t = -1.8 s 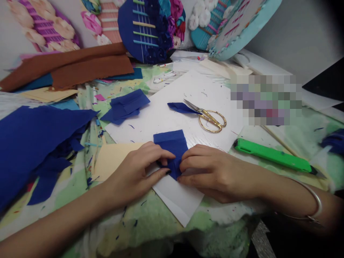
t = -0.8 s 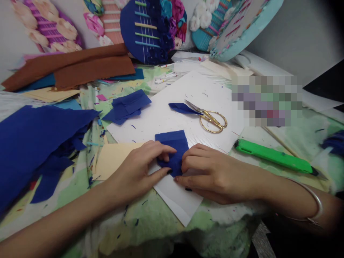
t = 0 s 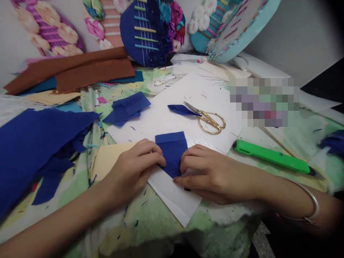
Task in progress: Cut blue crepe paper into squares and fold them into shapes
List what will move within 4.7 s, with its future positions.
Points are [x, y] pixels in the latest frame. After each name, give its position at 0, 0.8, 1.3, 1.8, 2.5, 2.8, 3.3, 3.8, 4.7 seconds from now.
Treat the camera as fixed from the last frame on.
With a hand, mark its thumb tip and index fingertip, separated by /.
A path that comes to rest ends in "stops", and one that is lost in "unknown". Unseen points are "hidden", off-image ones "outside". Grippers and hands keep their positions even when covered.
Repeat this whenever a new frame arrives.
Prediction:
blue crepe paper square: [173, 152] [173, 153] [173, 153] [173, 153] [173, 153] [173, 152] [173, 152] [179, 155] [181, 150]
left hand: [156, 161]/[166, 167] [164, 187]/[178, 183] [164, 186]/[177, 181] [165, 188]/[180, 181] [164, 186]/[180, 179] [165, 185]/[180, 178] [164, 187]/[179, 182] [161, 190]/[174, 186] [170, 175]/[181, 167]
right hand: [189, 187]/[174, 185] [186, 164]/[184, 162] [187, 161]/[184, 163] [184, 161]/[183, 160] [185, 160]/[184, 161] [184, 161]/[184, 161] [189, 166]/[185, 160] [205, 143]/[186, 145] [187, 169]/[190, 169]

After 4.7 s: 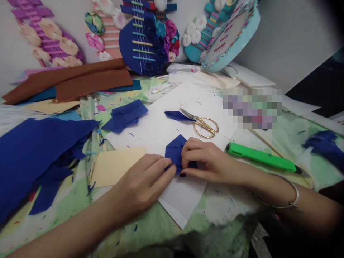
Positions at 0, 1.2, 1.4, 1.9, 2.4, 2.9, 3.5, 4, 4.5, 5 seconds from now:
left hand: [167, 178]/[178, 170] [167, 167]/[174, 165] [168, 167]/[174, 166] [168, 166]/[171, 163] [167, 166]/[176, 170] [166, 177]/[180, 173] [168, 180]/[182, 172] [171, 188]/[184, 178] [168, 188]/[183, 180] [168, 190]/[179, 180]
right hand: [183, 172]/[186, 172] [184, 163]/[179, 167] [185, 165]/[182, 168] [185, 163]/[181, 164] stops

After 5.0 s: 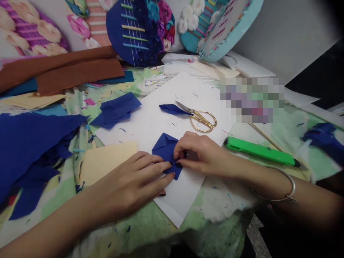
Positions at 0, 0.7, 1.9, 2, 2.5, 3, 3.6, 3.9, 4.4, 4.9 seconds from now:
left hand: [162, 188]/[174, 177] [161, 189]/[172, 179] [162, 162]/[170, 164] [162, 162]/[169, 164] [161, 169]/[173, 171] [157, 181]/[174, 177] [155, 183]/[171, 178] [154, 184]/[169, 178] [156, 186]/[173, 177] [158, 186]/[174, 176]
right hand: [181, 161]/[177, 160] [181, 162]/[177, 160] [180, 161]/[177, 161] [180, 161]/[178, 161] [181, 161]/[178, 162] [181, 161]/[178, 161] [180, 161]/[178, 162] [181, 162]/[178, 161] [181, 161]/[176, 164] [182, 163]/[173, 169]

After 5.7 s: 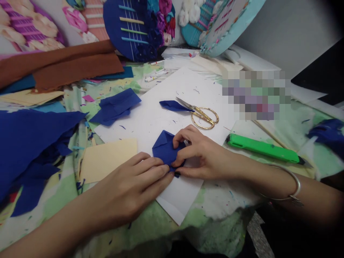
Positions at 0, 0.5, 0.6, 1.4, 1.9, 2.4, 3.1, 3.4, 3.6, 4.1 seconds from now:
blue crepe paper square: [168, 151] [168, 152] [168, 152] [168, 151] [169, 151] [168, 151] [163, 145] stops
left hand: [159, 187]/[176, 177] [148, 177]/[163, 173] [146, 176]/[161, 172] [174, 203]/[182, 176] [174, 208]/[183, 177] [172, 208]/[182, 175] [168, 200]/[173, 163] stops
right hand: [178, 170]/[177, 169] [178, 175]/[176, 169] [177, 175]/[176, 169] [184, 166]/[177, 169] [196, 155]/[176, 168] [194, 154]/[175, 162] [187, 159]/[180, 166] [186, 165]/[180, 171] [186, 169]/[179, 174] [186, 172]/[179, 178]

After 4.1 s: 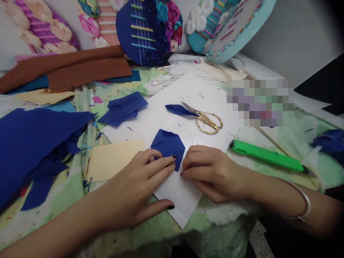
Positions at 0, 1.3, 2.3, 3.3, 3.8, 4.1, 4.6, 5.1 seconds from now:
blue crepe paper square: [168, 148] [160, 148] [168, 147] [167, 148] [167, 152] [168, 154] stops
left hand: [170, 201]/[178, 168] [165, 157]/[164, 152] [155, 162]/[163, 159] [162, 166]/[166, 160] [165, 175]/[172, 155] [174, 191]/[181, 146] [174, 192]/[183, 149] [173, 187]/[181, 147]
right hand: [190, 175]/[183, 181] [175, 148]/[172, 151] [185, 146]/[181, 150] [189, 149]/[184, 154] [196, 146]/[183, 151] [193, 149]/[183, 156] [193, 165]/[183, 169] [195, 161]/[181, 165]

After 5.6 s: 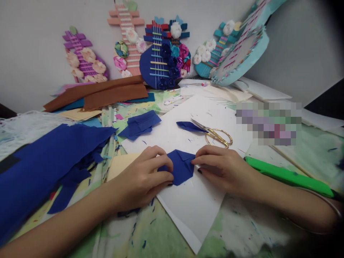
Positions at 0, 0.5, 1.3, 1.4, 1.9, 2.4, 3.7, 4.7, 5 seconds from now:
left hand: [168, 179]/[174, 182] [169, 169]/[176, 174] [167, 171]/[170, 177] [167, 170]/[169, 177] [168, 170]/[169, 175] [168, 170]/[169, 176] [168, 171]/[169, 177] [169, 172]/[177, 174] [176, 184]/[179, 180]
right hand: [204, 168]/[190, 166] [200, 166]/[192, 164] [197, 170]/[196, 170] [197, 169]/[197, 170] [197, 166]/[199, 168] [198, 167]/[199, 169] [197, 168]/[198, 171] [197, 167]/[198, 170] [196, 167]/[198, 166]

